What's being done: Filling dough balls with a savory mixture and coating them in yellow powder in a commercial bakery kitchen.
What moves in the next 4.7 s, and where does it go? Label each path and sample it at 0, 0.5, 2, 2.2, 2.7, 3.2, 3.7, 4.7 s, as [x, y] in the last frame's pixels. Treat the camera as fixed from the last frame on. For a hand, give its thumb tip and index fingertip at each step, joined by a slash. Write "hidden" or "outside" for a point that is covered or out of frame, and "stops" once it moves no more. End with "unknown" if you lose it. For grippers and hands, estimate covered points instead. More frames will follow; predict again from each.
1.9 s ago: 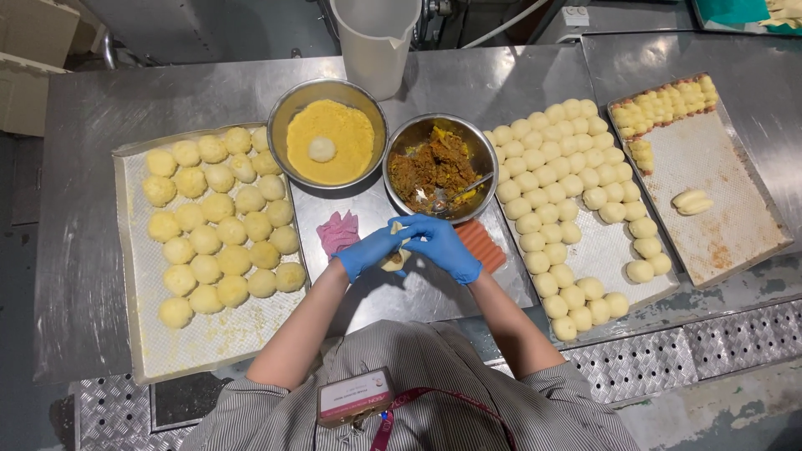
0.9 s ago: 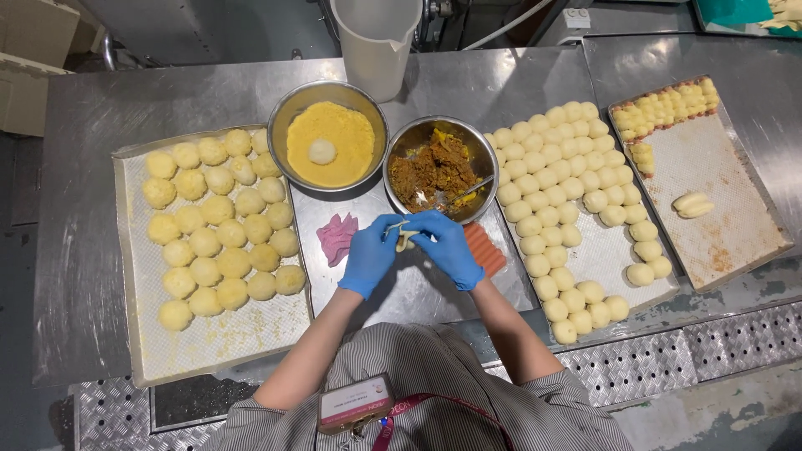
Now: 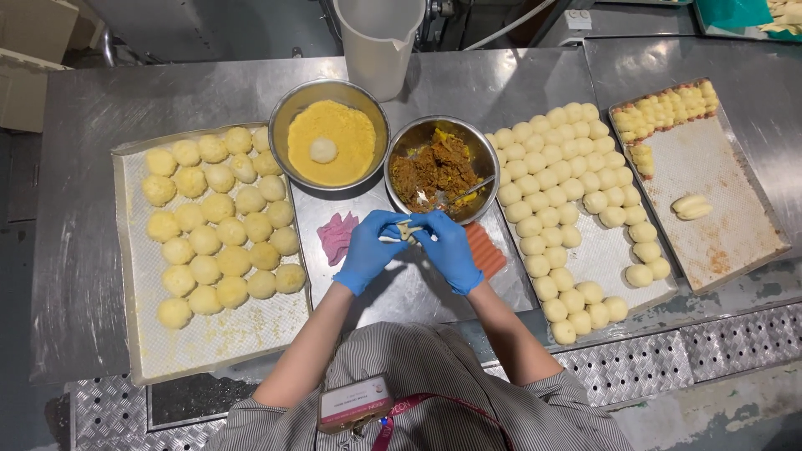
pale filled dough ball: [406, 233] [406, 224] [391, 230] [393, 237] [385, 228] [381, 218] [375, 209] [379, 225]
left hand: [406, 238]/[406, 220] [404, 229]/[400, 196] [365, 211]/[396, 216] [367, 204]/[396, 216] [363, 204]/[389, 207] [360, 205]/[374, 196] [343, 202]/[363, 185] [371, 220]/[378, 200]
right hand: [412, 233]/[412, 221] [410, 235]/[415, 229] [391, 245]/[384, 225] [396, 241]/[381, 223] [388, 241]/[371, 217] [383, 226]/[378, 211] [387, 243]/[373, 209] [394, 244]/[388, 228]

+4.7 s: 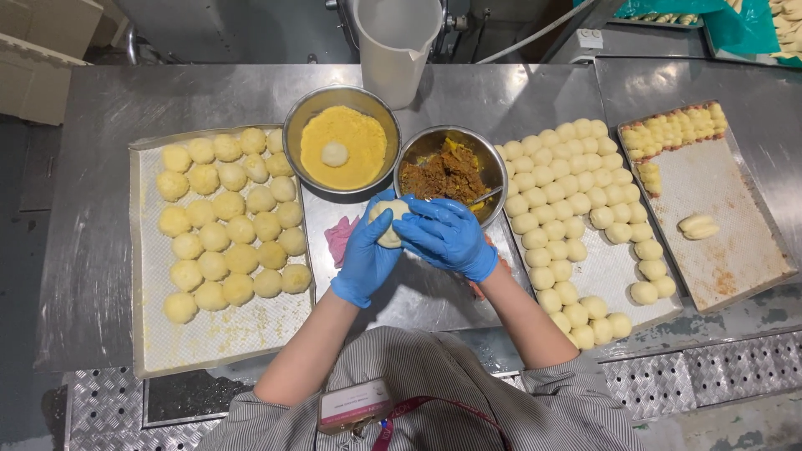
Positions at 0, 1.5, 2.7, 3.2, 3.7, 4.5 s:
pale filled dough ball: [388, 222] hidden [351, 167] stops
pale dough ball: [574, 228] [574, 228] [621, 242] [403, 274] [394, 277] [394, 276]
left hand: [384, 212]/[391, 194] [392, 182]/[382, 157] [393, 235]/[389, 218] [396, 272]/[394, 259] [399, 309]/[397, 277] [388, 280]/[389, 256]
right hand: [405, 237]/[400, 220] [543, 270]/[560, 250] [624, 249]/[630, 242] [412, 271]/[413, 257] [404, 304]/[397, 280] [405, 283]/[389, 258]

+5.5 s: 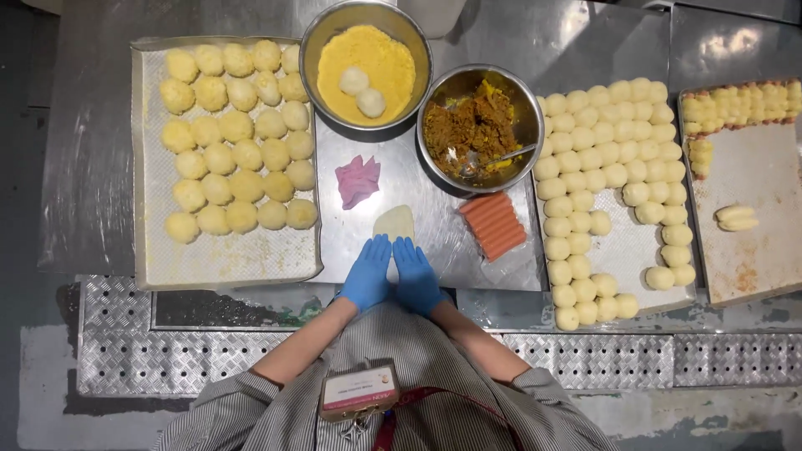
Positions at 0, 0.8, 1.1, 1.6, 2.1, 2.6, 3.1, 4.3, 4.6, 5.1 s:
pale dough ball: [393, 229] [399, 232] [397, 231] [395, 227] [386, 231] [387, 230] [408, 196] [414, 171] [402, 164] [402, 174]
metal spoon: [504, 157] [504, 157] [504, 157] [504, 157] [504, 157] [504, 157] [504, 157] [504, 157] [498, 151] [487, 134]
left hand: [384, 276]/[388, 243] [391, 247]/[389, 219] [391, 237]/[391, 208] [393, 278]/[388, 241] [370, 248]/[374, 242] [382, 217]/[374, 209] [358, 175]/[385, 186] [393, 176]/[422, 159] [375, 174]/[398, 157] [389, 184]/[396, 171]
right hand: [390, 273]/[395, 242] [404, 254]/[409, 225] [402, 241]/[396, 208] [389, 279]/[395, 244] [379, 249]/[378, 222] [384, 232]/[387, 195] [402, 208]/[410, 193] [396, 187]/[441, 132] [513, 129]/[531, 101] [499, 146]/[502, 142]

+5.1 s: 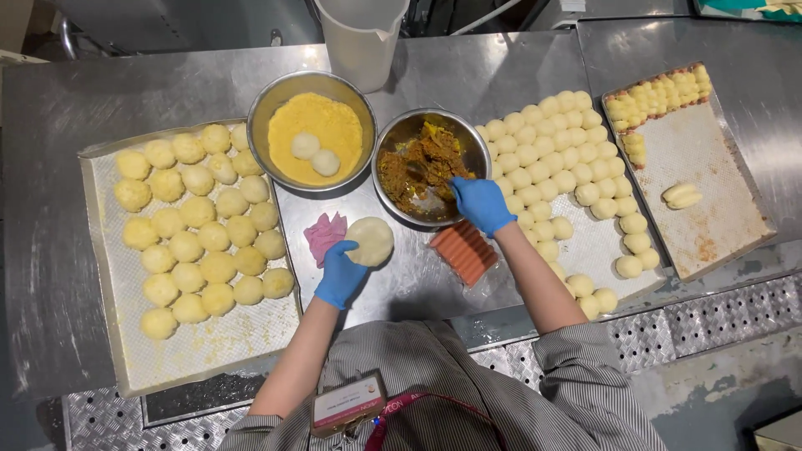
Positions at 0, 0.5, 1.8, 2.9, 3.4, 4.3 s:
pale dough ball: [368, 241] [390, 225] [389, 225] [385, 190] [382, 215] [385, 216]
metal spoon: [441, 177] [431, 197] stops
left hand: [358, 250]/[363, 235] [376, 230]/[392, 217] [380, 239]/[385, 224] [368, 191]/[386, 175] [365, 210]/[381, 200] [366, 213]/[383, 204]
right hand: [452, 194]/[454, 190] [429, 212]/[421, 191] [440, 217]/[428, 200] [441, 212]/[434, 195] [441, 215]/[434, 204] [433, 219]/[425, 202]

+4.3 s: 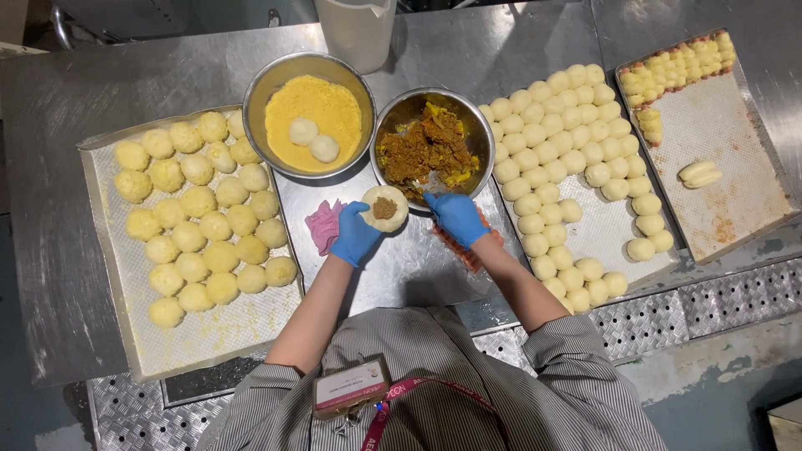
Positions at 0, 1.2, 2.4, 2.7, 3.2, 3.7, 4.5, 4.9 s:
pale dough ball: [385, 208] [399, 169] [385, 217] [389, 218] [396, 225] [392, 239] [392, 242] [392, 231]
metal spoon: [435, 189] [409, 178] [459, 178] stops
left hand: [365, 205]/[383, 195] [380, 163]/[397, 147] [383, 218]/[384, 194] [388, 219]/[385, 194] [395, 230]/[392, 194] [386, 232]/[385, 205] [386, 237]/[389, 220] [384, 235]/[386, 224]
right hand: [434, 209]/[425, 193] [434, 217]/[425, 190] [417, 215]/[416, 206] [411, 215]/[409, 202] [412, 224]/[411, 199] [403, 234]/[398, 215] [398, 244]/[391, 230] [402, 237]/[399, 220]

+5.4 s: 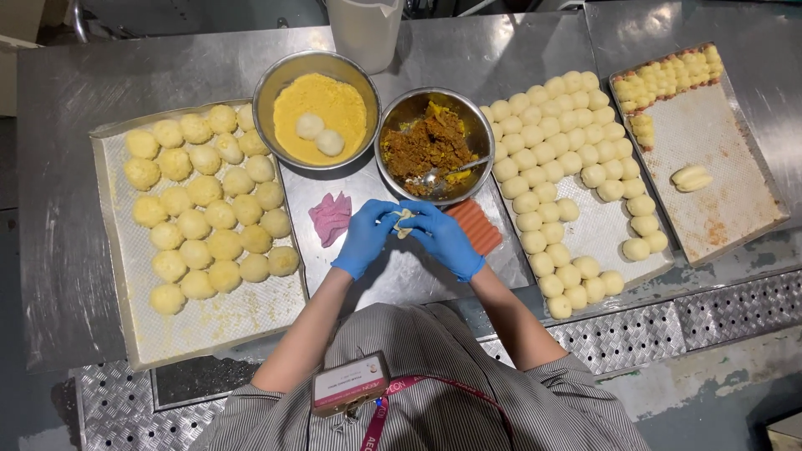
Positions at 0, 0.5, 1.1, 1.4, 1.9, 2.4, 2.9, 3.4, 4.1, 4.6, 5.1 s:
pale dough ball: [403, 223] [411, 219] [416, 223] [406, 216] [390, 230] [387, 229] [390, 220] [385, 213] [373, 204] [361, 204] [363, 223]
left hand: [393, 216]/[395, 208] [405, 220]/[408, 205] [411, 224]/[417, 192] [411, 213]/[405, 182] [386, 191]/[402, 206] [380, 192]/[398, 209] [374, 188]/[398, 192] [371, 187]/[387, 183] [349, 182]/[371, 175] [346, 192]/[357, 176] [347, 212]/[358, 197]
right hand: [408, 234]/[401, 222] [421, 220]/[419, 204] [415, 229]/[420, 216] [412, 222]/[412, 200] [399, 232]/[390, 209] [394, 233]/[381, 212] [394, 218]/[386, 198] [388, 212]/[390, 194] [383, 228]/[384, 191] [367, 264]/[357, 237] [379, 248]/[371, 233]

